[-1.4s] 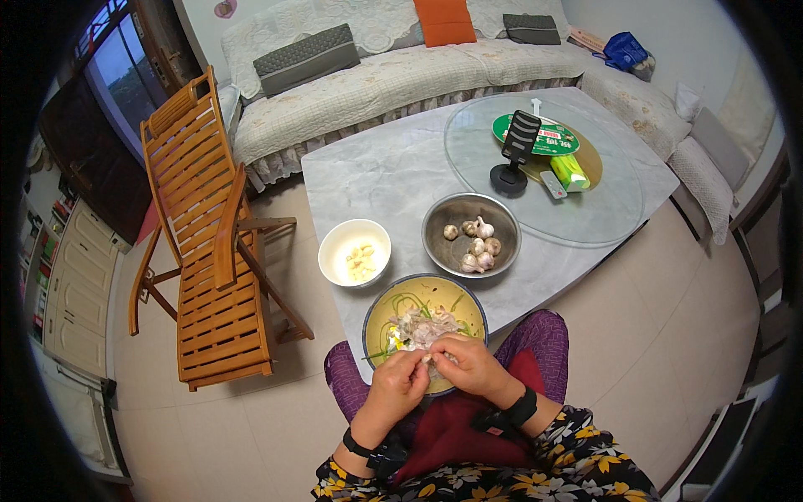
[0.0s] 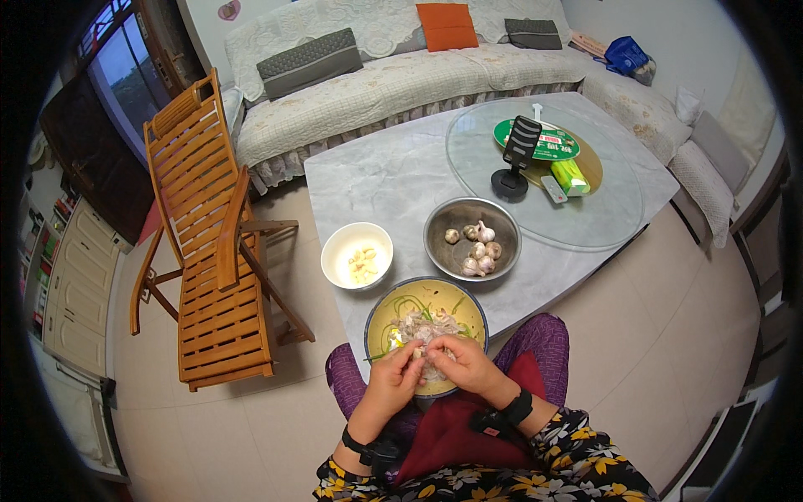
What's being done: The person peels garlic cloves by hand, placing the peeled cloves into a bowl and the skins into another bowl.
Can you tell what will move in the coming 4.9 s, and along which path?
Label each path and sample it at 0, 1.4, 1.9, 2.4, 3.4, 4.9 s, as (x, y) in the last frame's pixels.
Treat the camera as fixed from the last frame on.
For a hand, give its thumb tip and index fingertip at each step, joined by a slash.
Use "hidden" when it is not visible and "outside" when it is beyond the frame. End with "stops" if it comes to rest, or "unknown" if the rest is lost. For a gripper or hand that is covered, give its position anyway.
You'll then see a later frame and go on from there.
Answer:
garlic clove: (419, 354) hidden hidden (430, 340) (419, 347) (428, 359)
left hand: (420, 361)/(423, 344) (432, 357)/(439, 353) (421, 347)/(423, 342) (420, 345)/(433, 329) (422, 349)/(423, 336) (422, 358)/(431, 347)
right hand: (433, 353)/(432, 352) (457, 333)/(456, 340) (454, 331)/(451, 335) (448, 336)/(443, 343) (432, 350)/(430, 344) (435, 366)/(434, 369)

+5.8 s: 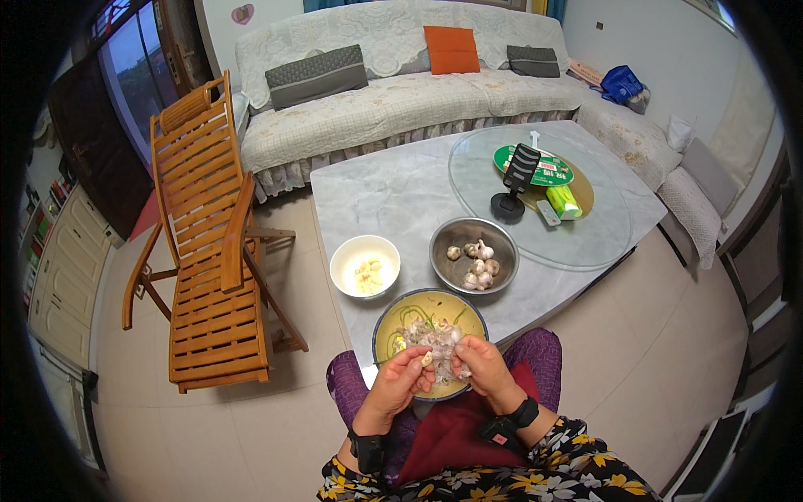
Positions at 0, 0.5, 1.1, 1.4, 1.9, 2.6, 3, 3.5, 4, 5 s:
garlic clove: (427, 359) (396, 312) hidden hidden hidden hidden hidden hidden hidden hidden
garlic clove: hidden hidden (398, 272) (399, 274) (419, 310) (448, 317) (445, 328) (441, 337) (424, 344) (432, 349)
left hand: (419, 361)/(431, 350) (394, 316)/(397, 306) (388, 272)/(382, 259) (397, 280)/(398, 267) (429, 318)/(433, 309) (448, 332)/(446, 323) (448, 334)/(444, 326) (435, 339)/(436, 334) (413, 344)/(412, 341) (424, 342)/(431, 346)
right hand: (458, 347)/(453, 352) (441, 330)/(434, 332) (396, 267)/(397, 258) (410, 264)/(404, 260) (430, 303)/(417, 300) (452, 302)/(445, 308) (447, 308)/(439, 317) (446, 314)/(435, 320) (437, 344)/(432, 348) (438, 353)/(432, 355)

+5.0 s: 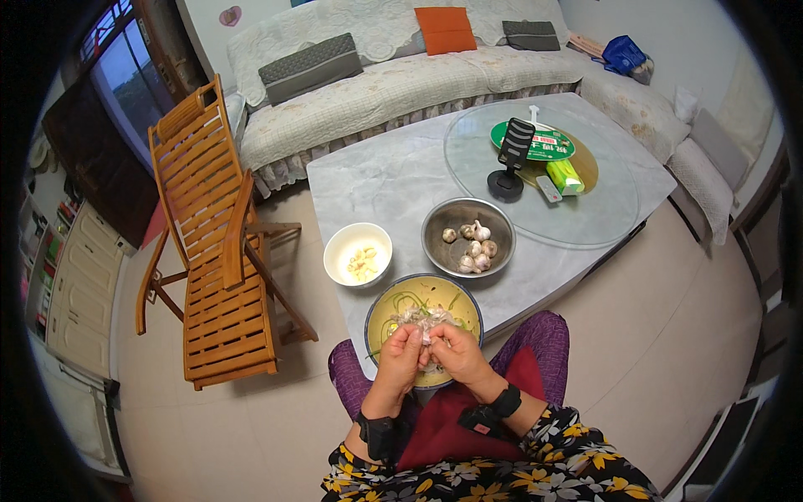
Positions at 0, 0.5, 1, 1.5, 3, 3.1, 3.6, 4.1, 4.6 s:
garlic clove: (425, 336) (428, 338) (408, 334) (425, 337) stops
left hand: (416, 329)/(425, 333) (426, 343)/(428, 336) (405, 335)/(417, 340) (425, 344)/(422, 338) stops

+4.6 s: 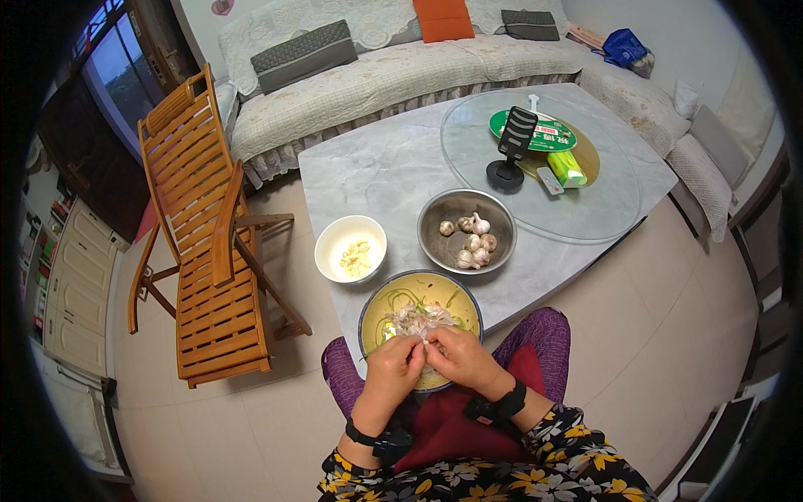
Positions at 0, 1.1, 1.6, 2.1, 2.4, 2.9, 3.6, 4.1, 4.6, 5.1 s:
right hand: (430, 347)/(432, 343) (436, 336)/(432, 333) (437, 333)/(433, 329) (434, 339)/(432, 334) (433, 340)/(432, 337) (432, 343)/(432, 339) (432, 347)/(433, 341) (432, 348)/(433, 343) (433, 345)/(434, 341) (439, 334)/(437, 329)

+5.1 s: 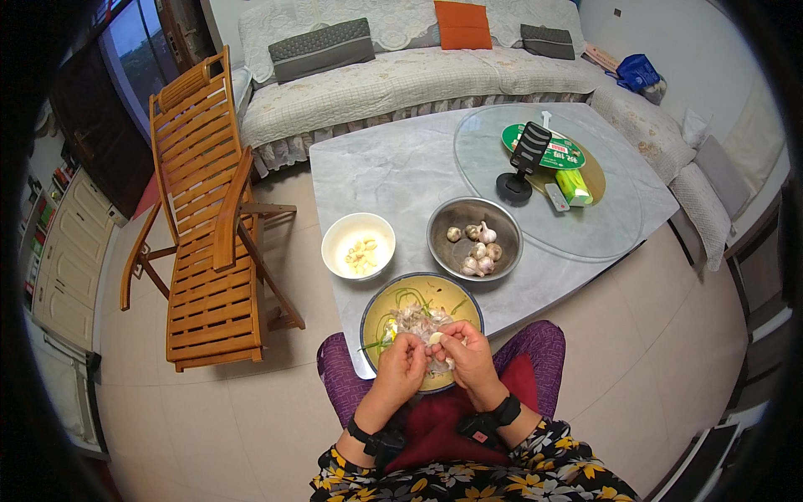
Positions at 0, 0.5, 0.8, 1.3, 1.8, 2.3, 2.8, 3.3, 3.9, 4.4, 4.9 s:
garlic clove: (435, 338) (429, 340) (431, 342) (430, 347) (437, 337) (437, 339) (426, 346) (425, 351) (428, 350) (430, 356) (426, 370)
left hand: (424, 346)/(420, 348) (423, 348)/(425, 347) (421, 350)/(421, 350) (423, 353)/(425, 353) (415, 351)/(415, 352) (423, 350)/(419, 337) (422, 352)/(422, 346) (422, 356)/(421, 351) (426, 357)/(425, 354) (430, 362)/(423, 359) (427, 378)/(428, 375)
right hand: (442, 337)/(441, 331) (439, 341)/(435, 337) (441, 341)/(435, 339) (437, 345)/(428, 341) (446, 337)/(437, 337) (447, 334)/(438, 340) (436, 347)/(430, 351) (433, 354)/(428, 355) (436, 351)/(432, 352) (438, 358)/(434, 356) (438, 371)/(432, 372)

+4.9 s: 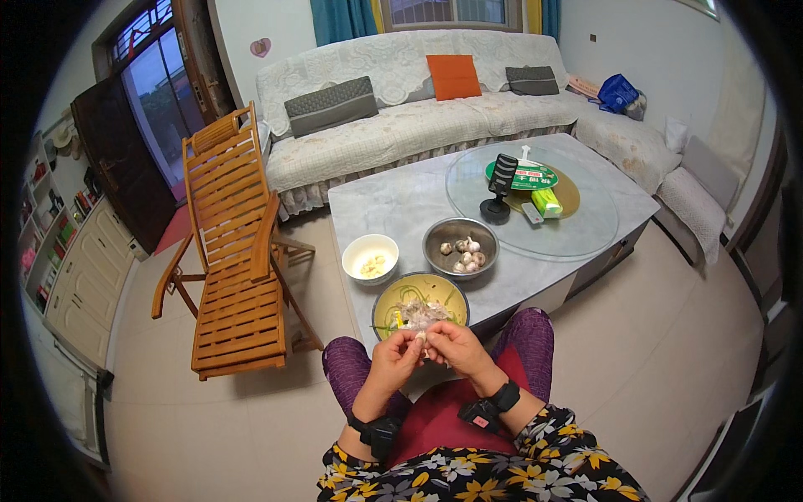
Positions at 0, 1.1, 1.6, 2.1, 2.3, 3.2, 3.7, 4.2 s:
left hand: (422, 340)/(424, 340) (422, 326)/(422, 324) (415, 325)/(422, 327) (419, 332)/(417, 324) (418, 330)/(417, 322) (413, 328)/(417, 324) stops
right hand: (430, 335)/(427, 339) (431, 323)/(429, 327) (437, 323)/(434, 328) (428, 326)/(427, 328) (428, 328)/(427, 332) (426, 330)/(425, 336) (424, 323)/(426, 329) (425, 324)/(425, 323)

